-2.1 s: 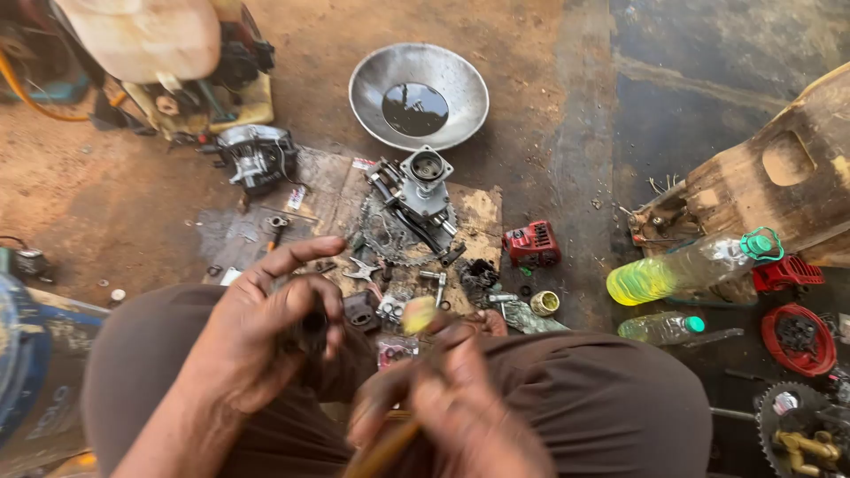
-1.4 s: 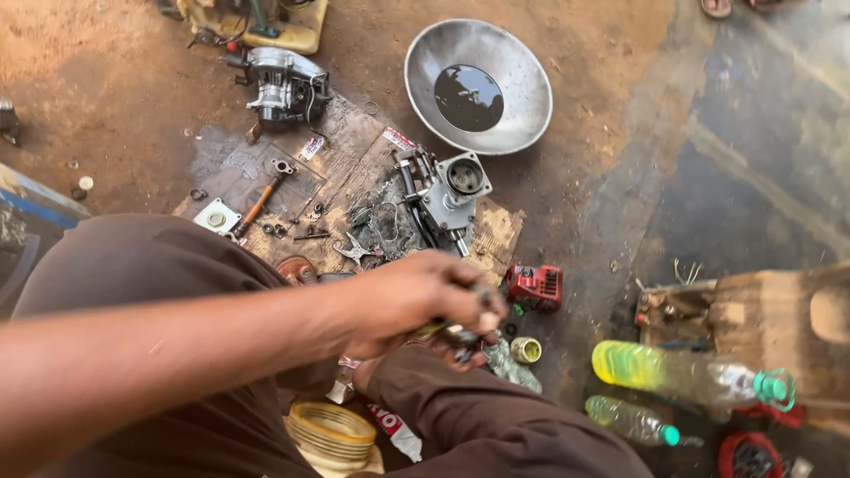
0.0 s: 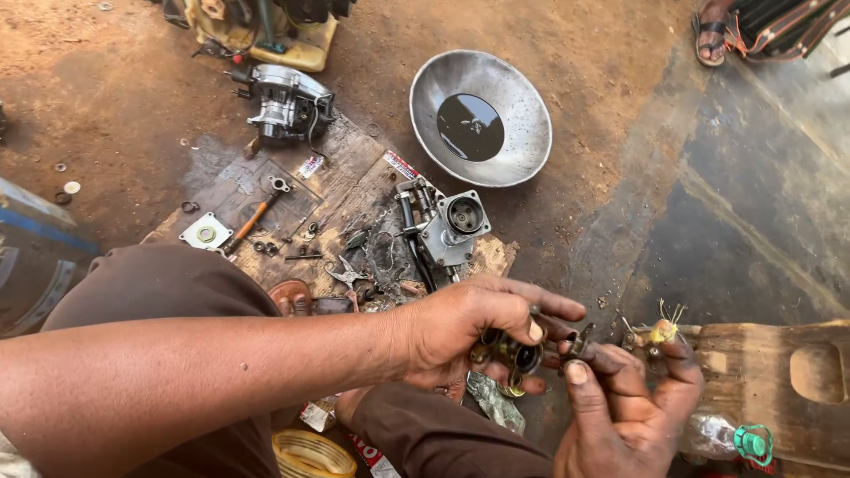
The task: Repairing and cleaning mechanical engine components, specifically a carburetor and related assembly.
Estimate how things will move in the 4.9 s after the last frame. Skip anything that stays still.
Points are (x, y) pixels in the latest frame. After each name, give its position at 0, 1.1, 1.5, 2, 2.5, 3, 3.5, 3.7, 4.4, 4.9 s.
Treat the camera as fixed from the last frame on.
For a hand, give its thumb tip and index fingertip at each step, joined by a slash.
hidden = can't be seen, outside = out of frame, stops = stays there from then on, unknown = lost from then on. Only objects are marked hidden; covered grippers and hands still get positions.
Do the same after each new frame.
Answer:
brass pump cylinder part: (511, 353) (525, 365) (525, 358) (524, 355) (538, 332) (514, 339) (499, 371) (494, 366) (521, 347) (536, 327)
left hand: (526, 326)/(572, 319) (570, 331)/(578, 343) (577, 323)/(558, 346) (583, 320)/(542, 347) (585, 341)/(540, 349) (587, 283)/(549, 316) (582, 317)/(525, 377) (577, 331)/(520, 373) (581, 297)/(536, 351) (594, 321)/(541, 311)
right hand: (579, 368)/(659, 336) (564, 374)/(644, 337) (569, 383)/(565, 364) (555, 390)/(541, 379) (547, 382)/(531, 352) (556, 450)/(556, 371) (547, 401)/(523, 368) (556, 405)/(532, 378) (527, 451)/(540, 380) (495, 429)/(536, 349)

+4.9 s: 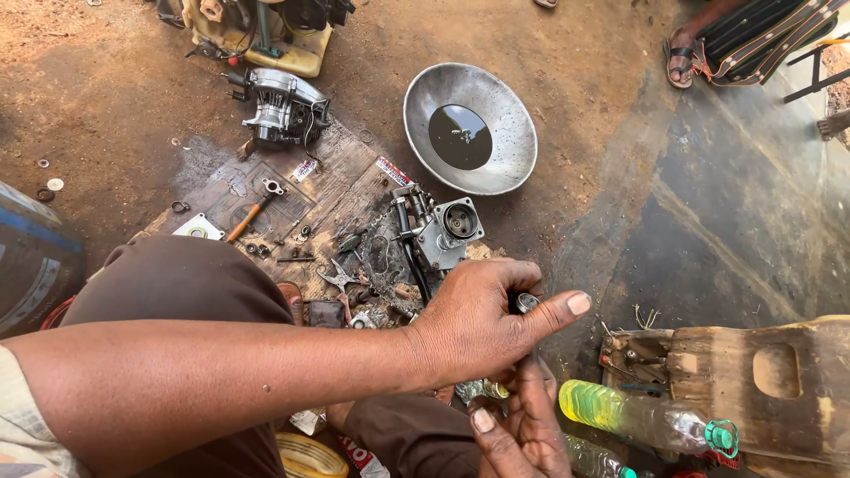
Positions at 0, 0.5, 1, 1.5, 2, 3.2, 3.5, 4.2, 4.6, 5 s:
brass pump cylinder part: (525, 316) (520, 350) (513, 353) (502, 356) (524, 352) (499, 334) (475, 330) (471, 343) (467, 340) (471, 360)
left hand: (581, 308)/(529, 303) (579, 305)/(536, 343) (571, 284)/(534, 350) (580, 291)/(534, 358) (592, 320)/(541, 348) (567, 298)/(506, 324) (540, 292)/(480, 316) (519, 317)/(483, 339) (516, 312)/(473, 335) (532, 309)/(508, 355)
right hand: (482, 417)/(521, 341) (516, 421)/(536, 374) (537, 396)/(547, 357) (541, 373)/(521, 357) (522, 396)/(515, 379) (634, 383)/(636, 364) (561, 402)/(567, 373) (501, 397)/(509, 387) (511, 390)/(520, 377) (582, 379)/(582, 349)

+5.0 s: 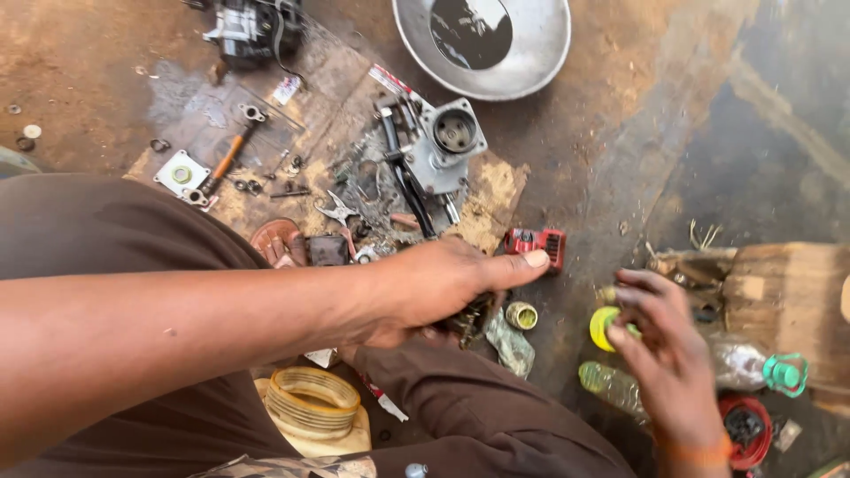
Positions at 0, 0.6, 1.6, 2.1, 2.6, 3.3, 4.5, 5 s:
brass pump cylinder part: (467, 316) (461, 371) (490, 353) (486, 337) (484, 331) (498, 317) (516, 331) (526, 352)
small dark seal ring: hidden hidden hidden hidden hidden hidden (614, 344) (551, 349)
left hand: (542, 259)/(514, 309) (555, 323)/(514, 377) (547, 278)/(519, 343) (533, 243)/(512, 317) (545, 240)/(525, 306) (573, 237)/(499, 301) (559, 262)/(602, 285) (586, 286)/(544, 329)
right hand: (606, 332)/(609, 298) (518, 385)/(496, 380) (482, 408)/(529, 338) (493, 410)/(497, 392) (502, 395)/(501, 353) (537, 381)/(547, 353) (609, 372)/(612, 355) (549, 381)/(566, 357)

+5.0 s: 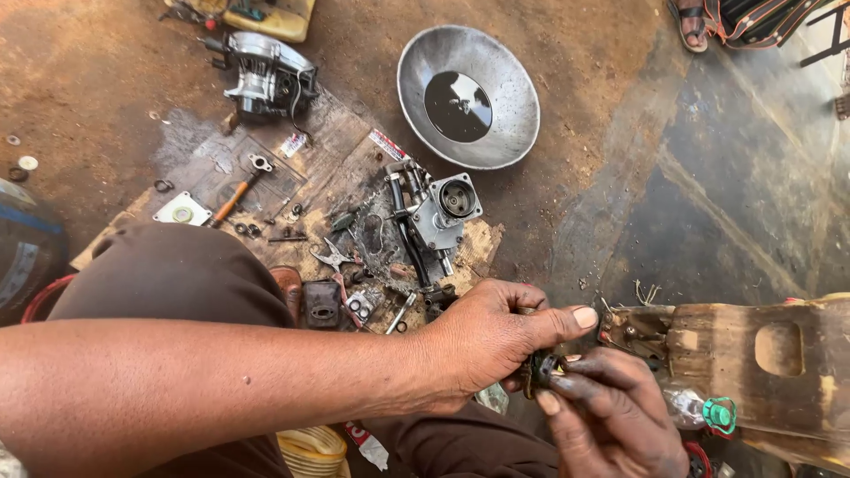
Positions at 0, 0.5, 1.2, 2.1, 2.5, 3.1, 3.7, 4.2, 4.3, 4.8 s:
brass pump cylinder part: (539, 369) (530, 376) (514, 387) (517, 362) (522, 370) (527, 348) (524, 333) (530, 336) (530, 338) (530, 352)
small dark seal ring: (554, 369) (539, 373) hidden hidden (566, 354) hidden hidden (544, 332) (547, 333) (542, 342)
left hand: (585, 314)/(551, 351) (584, 319)/(548, 359) (573, 340)/(538, 373) (562, 299)/(590, 335) (568, 317)/(587, 323) (571, 307)/(547, 344) (560, 316)/(543, 333) (548, 290)/(551, 320) (549, 289)/(552, 319) (552, 306)/(551, 322)
right hand: (553, 397)/(567, 375) (542, 400)/(554, 383) (523, 398)/(527, 377) (533, 376)/(553, 356) (560, 374)/(571, 363) (528, 372)/(537, 356) (531, 366)/(549, 342) (498, 368)/(567, 340) (495, 370)/(569, 339) (513, 375)/(573, 349)

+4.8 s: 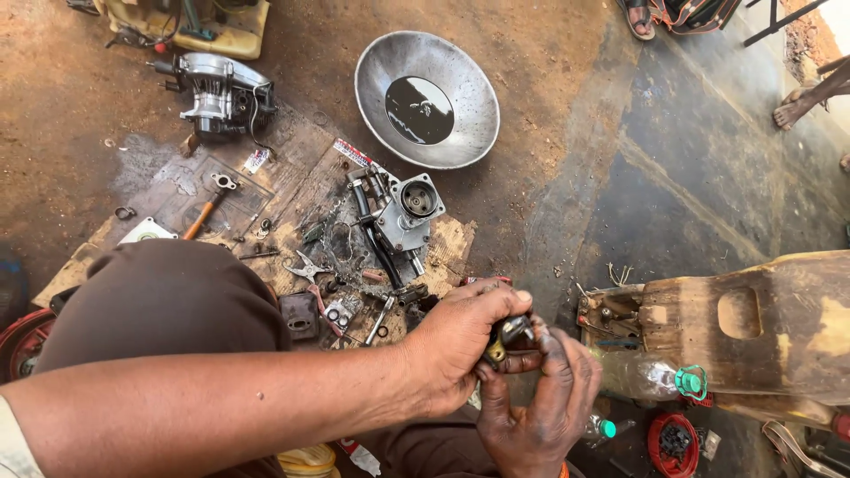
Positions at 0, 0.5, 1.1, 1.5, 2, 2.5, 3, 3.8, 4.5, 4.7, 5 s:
brass pump cylinder part: (506, 337) (519, 322) (528, 338) (518, 323) (523, 331) (511, 351) (501, 300) (468, 294) (450, 287) (446, 287) (438, 273)
silver gearbox housing assembly: (405, 219) (405, 219) (405, 219) (405, 219) (405, 219) (405, 219) (405, 219) (424, 228) (403, 214) (405, 210) (403, 204)
left hand: (524, 291)/(524, 306) (534, 329)/(525, 306) (539, 352)/(532, 313) (533, 332)/(537, 313) (531, 287)/(528, 297) (507, 384)/(492, 316) (497, 321)/(479, 287) (441, 233)/(418, 186) (405, 244)/(386, 197) (404, 239)/(385, 192) (402, 223)/(381, 180)
right hand: (491, 361)/(547, 330) (520, 374)/(528, 341) (522, 385)/(534, 357) (516, 365)/(528, 345) (512, 350)/(546, 313) (569, 339)/(532, 302) (509, 294)/(520, 281) (478, 274)/(488, 265) (453, 275)/(467, 261) (450, 264)/(466, 254) (445, 246)/(459, 238)

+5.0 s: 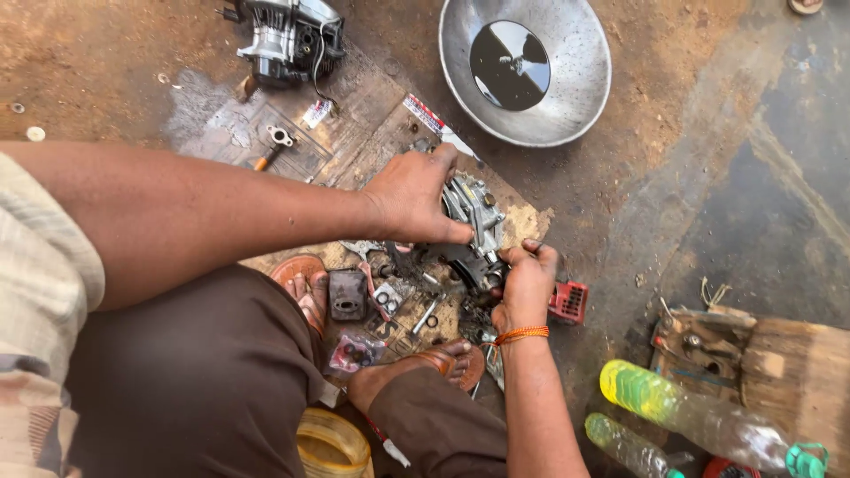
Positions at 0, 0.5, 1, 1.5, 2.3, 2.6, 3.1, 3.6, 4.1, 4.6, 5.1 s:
brass pump cylinder part: (497, 281) (498, 269) (485, 270) (482, 270) (491, 292) (493, 288) (493, 285) (483, 283) (483, 282) (484, 284) (479, 288)
silver gearbox housing assembly: (470, 219) (471, 212) (468, 215) (471, 218) (454, 249) (463, 229) (466, 222) (459, 223) (442, 232) (442, 235) (438, 245)
left hand: (465, 237)/(444, 174) (465, 234)/(439, 173) (462, 235)/(439, 172) (464, 237)/(439, 177) (474, 225)/(448, 169) (463, 244)/(429, 206) (462, 246)/(427, 209) (460, 249)/(421, 216) (486, 232)/(427, 206) (475, 212)/(442, 187) (468, 224)/(446, 200)
right hand: (509, 252)/(528, 242) (546, 222)/(549, 213) (513, 234)/(548, 198) (516, 231)/(541, 198) (525, 295)/(491, 285) (554, 241)/(505, 237) (554, 224)/(518, 203) (526, 226)/(497, 234) (491, 247)/(486, 239) (521, 226)/(494, 245) (525, 228)/(482, 238)

